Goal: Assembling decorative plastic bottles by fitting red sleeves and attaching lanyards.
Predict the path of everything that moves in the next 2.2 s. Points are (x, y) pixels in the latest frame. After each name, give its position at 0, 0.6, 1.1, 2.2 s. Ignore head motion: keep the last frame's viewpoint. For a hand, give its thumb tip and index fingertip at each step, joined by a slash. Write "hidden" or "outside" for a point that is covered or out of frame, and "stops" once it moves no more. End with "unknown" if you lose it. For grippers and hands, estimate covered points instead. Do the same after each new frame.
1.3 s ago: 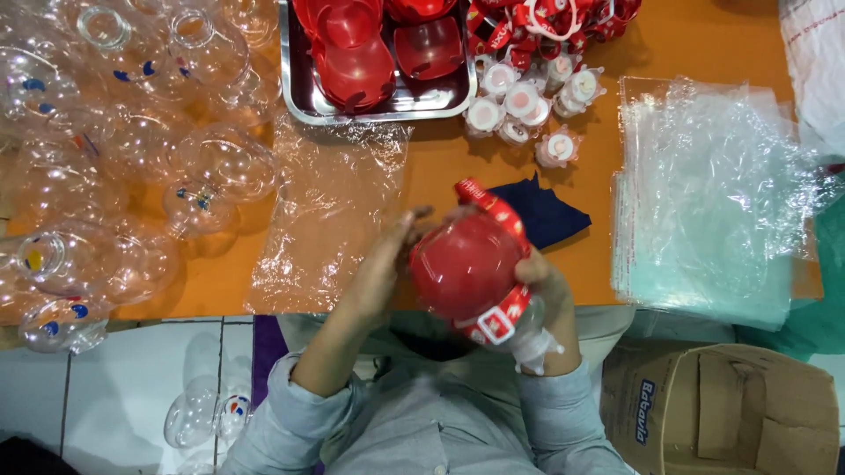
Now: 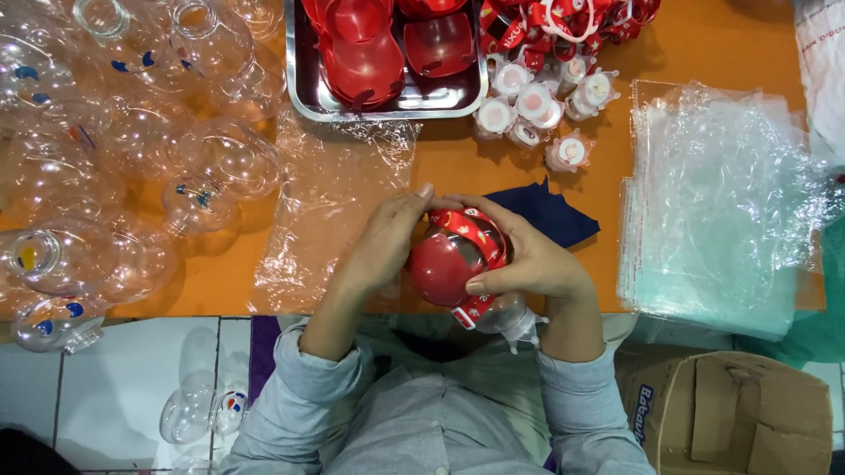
plastic bottle with red sleeve and lanyard: (462, 270) (480, 281) (532, 279) (488, 314)
clear plastic bag: (334, 214) (333, 223) (412, 206) (413, 173)
left hand: (434, 189)/(463, 206) (316, 265)/(326, 237) (421, 312)/(413, 246) (439, 254)/(433, 244)
right hand: (465, 295)/(446, 204) (486, 317)/(463, 219) (556, 302)/(538, 199) (505, 345)/(478, 257)

